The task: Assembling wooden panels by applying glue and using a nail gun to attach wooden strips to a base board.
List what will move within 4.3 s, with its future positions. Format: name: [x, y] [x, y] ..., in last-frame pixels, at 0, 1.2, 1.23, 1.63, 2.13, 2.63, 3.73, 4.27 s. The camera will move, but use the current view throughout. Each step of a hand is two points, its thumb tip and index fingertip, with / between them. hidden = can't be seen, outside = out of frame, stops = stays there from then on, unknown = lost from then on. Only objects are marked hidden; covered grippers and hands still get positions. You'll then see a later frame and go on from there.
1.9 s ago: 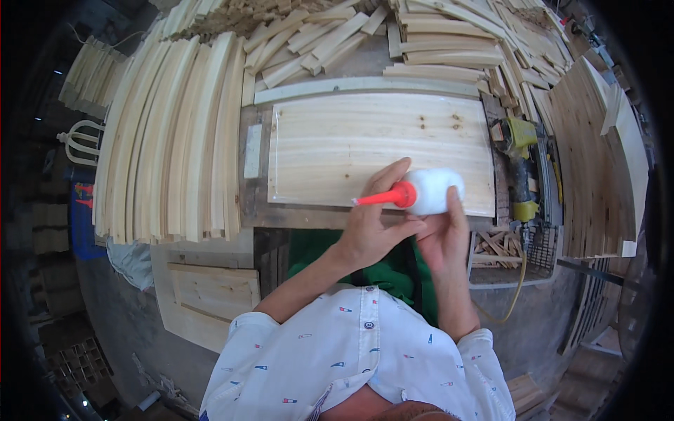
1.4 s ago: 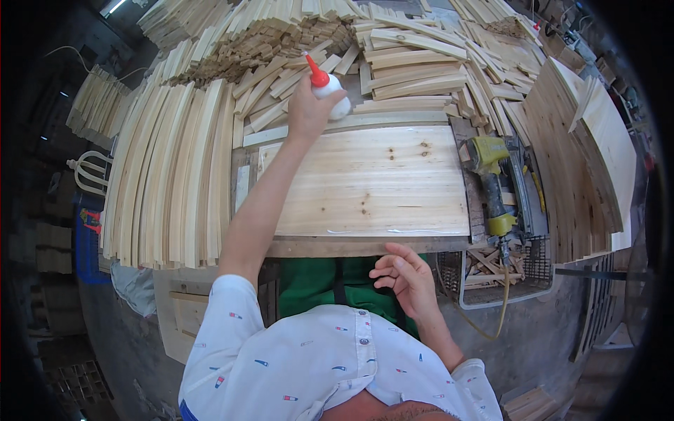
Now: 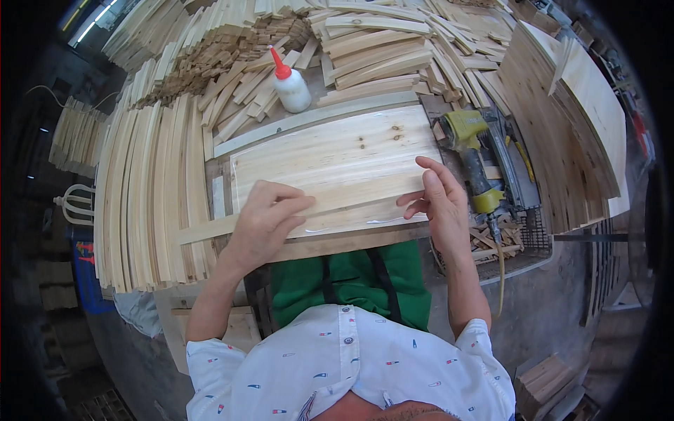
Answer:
olive-green pneumatic nail gun: [476, 154] [476, 154] [476, 154] [470, 146] [488, 125] [462, 110] [444, 107] [327, 118]
long wooden strip: [311, 205] [320, 120] [320, 121] [320, 125] [319, 124] [319, 127] [312, 128] [300, 127]
left hand: [392, 102]/[376, 85] [337, 203]/[350, 187] [340, 203]/[354, 187] [322, 152]/[327, 140] [333, 137]/[335, 126] [337, 126]/[341, 117] [217, 181]/[216, 171] [211, 177]/[209, 167]
right hand: [424, 280]/[416, 268] [454, 173]/[444, 167] [455, 174]/[445, 167] [458, 179]/[452, 170] [462, 194]/[456, 185] [471, 149]/[485, 134] [294, 106]/[311, 106] [270, 98]/[289, 97]

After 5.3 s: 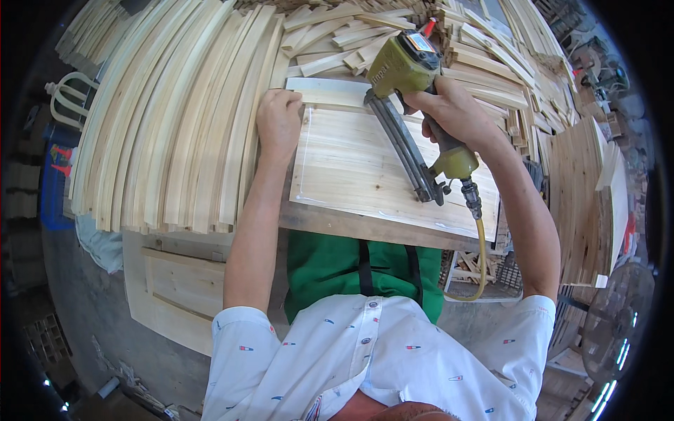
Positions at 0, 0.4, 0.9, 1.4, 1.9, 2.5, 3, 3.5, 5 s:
olive-green pneumatic nail gun: [416, 105] [482, 127] [489, 130] [484, 128] [486, 129] [480, 130] [481, 129] [482, 128] [544, 205]
short wooden strip: hidden hidden hidden [370, 51] [346, 107] [346, 111] [333, 144] [297, 141] [320, 140]
left hand: [309, 104]/[309, 101] [362, 105]/[362, 101] [333, 81]/[332, 78] [295, 56]/[293, 53] [284, 80]/[283, 76] [338, 76]/[334, 69] [317, 153]/[308, 146] [335, 128]/[321, 115] [373, 133]/[387, 132]
right hand: [489, 139]/[489, 145] [426, 105]/[431, 116] [426, 85]/[429, 95] [488, 96]/[487, 105] [487, 128]/[484, 136] [467, 139]/[470, 142] [469, 124]/[473, 126] [457, 120]/[462, 129] [532, 140]/[531, 147]

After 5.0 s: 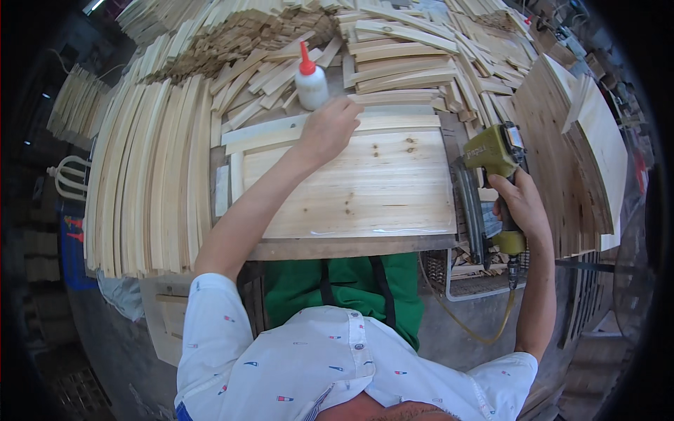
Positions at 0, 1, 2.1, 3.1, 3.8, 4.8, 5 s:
olive-green pneumatic nail gun: [493, 181] [482, 173] [488, 175] [488, 177] [469, 145] [475, 254] [472, 262]
short wooden strip: [390, 98] [387, 131] [445, 169] [439, 174] stops
left hand: [291, 168]/[301, 163] [390, 140]/[394, 133] [383, 182]/[382, 157] [435, 197]/[423, 169] [432, 228]/[425, 180] unknown
right hand: [451, 113]/[459, 121] [525, 202]/[524, 207] [491, 187]/[493, 191] [473, 167]/[478, 170] [467, 173]/[471, 178] [281, 154]/[296, 158] [291, 156]/[302, 160]

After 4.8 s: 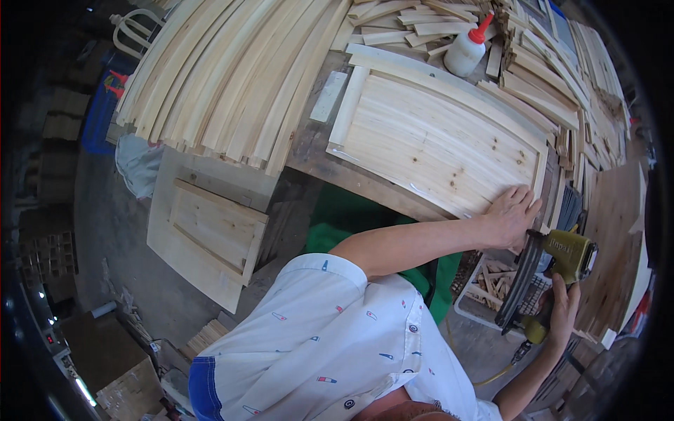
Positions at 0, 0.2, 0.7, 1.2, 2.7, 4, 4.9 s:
olive-green pneumatic nail gun: [552, 274] [549, 278] [552, 278] [549, 281] [534, 261] [554, 266] [547, 270]
long wooden strip: hidden hidden hidden [309, 85] [407, 195] [443, 197] [442, 192]
right hand: [439, 90]/[443, 102] [452, 98]/[453, 108] [537, 206]/[535, 204] [549, 257]/[548, 252] [493, 419]/[491, 420] [562, 259]/[559, 264] [555, 257]/[553, 263]

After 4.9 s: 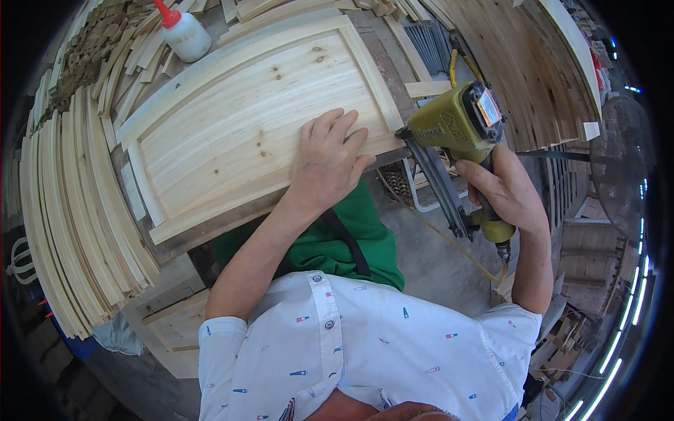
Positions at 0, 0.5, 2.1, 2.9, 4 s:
olive-green pneumatic nail gun: [460, 149] [465, 120] [466, 112] [203, 85] [170, 209]
left hand: [321, 185]/[319, 158] [354, 148]/[348, 118] [254, 230]/[223, 192] [186, 238]/[153, 209] [218, 280]/[167, 241]
right hand: [457, 130]/[463, 134] [462, 149]/[465, 144] [429, 70]/[433, 92] [500, 86]/[494, 105] [135, 201]/[150, 184]

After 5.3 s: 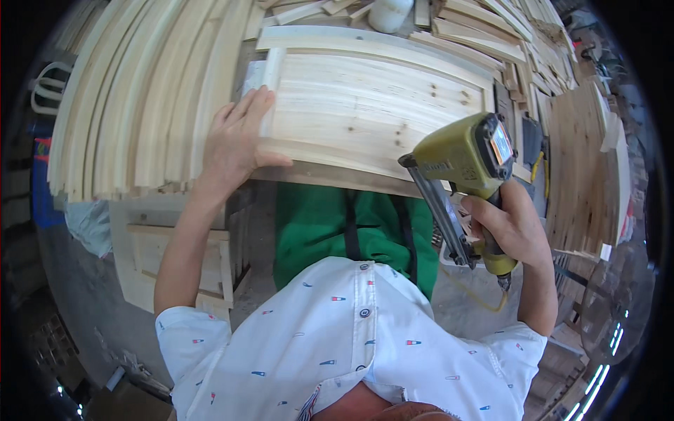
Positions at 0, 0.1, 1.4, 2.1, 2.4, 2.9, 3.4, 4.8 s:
olive-green pneumatic nail gun: [467, 181] [479, 200] [514, 175] [525, 143] [528, 154] stops
knotty wooden base board: [379, 111] [379, 111] [379, 111] [379, 111] [379, 111] [392, 119] [338, 84] [159, 290]
long wooden strip: [384, 49] [384, 49] [384, 49] [384, 49] [384, 49] [392, 49] outside [155, 260]
short wooden strip: [269, 89] [269, 89] [269, 89] [269, 89] [269, 89] [260, 98] [172, 1] [118, 284]
short wooden strip: [490, 105] [490, 105] [490, 105] [490, 105] [490, 105] [524, 156] [487, 216] [176, 315]
long wooden strip: [363, 161] [363, 161] [363, 161] [363, 161] [363, 161] [364, 157] [300, 129] [175, 305]
left hand: [363, 165]/[359, 117] [381, 171]/[384, 96] [326, 91]/[329, 13] [142, 213]/[84, 159] [160, 291]/[124, 264] [210, 234]/[178, 202] [322, 265]/[304, 243] [175, 310]/[172, 300]
right hand: [401, 158]/[413, 146] [435, 167]/[444, 156] [530, 209]/[528, 209] [419, 144]/[414, 112] [380, 133]/[381, 122] [466, 69]/[477, 52] [459, 120]/[465, 96] [285, 241]/[280, 221]

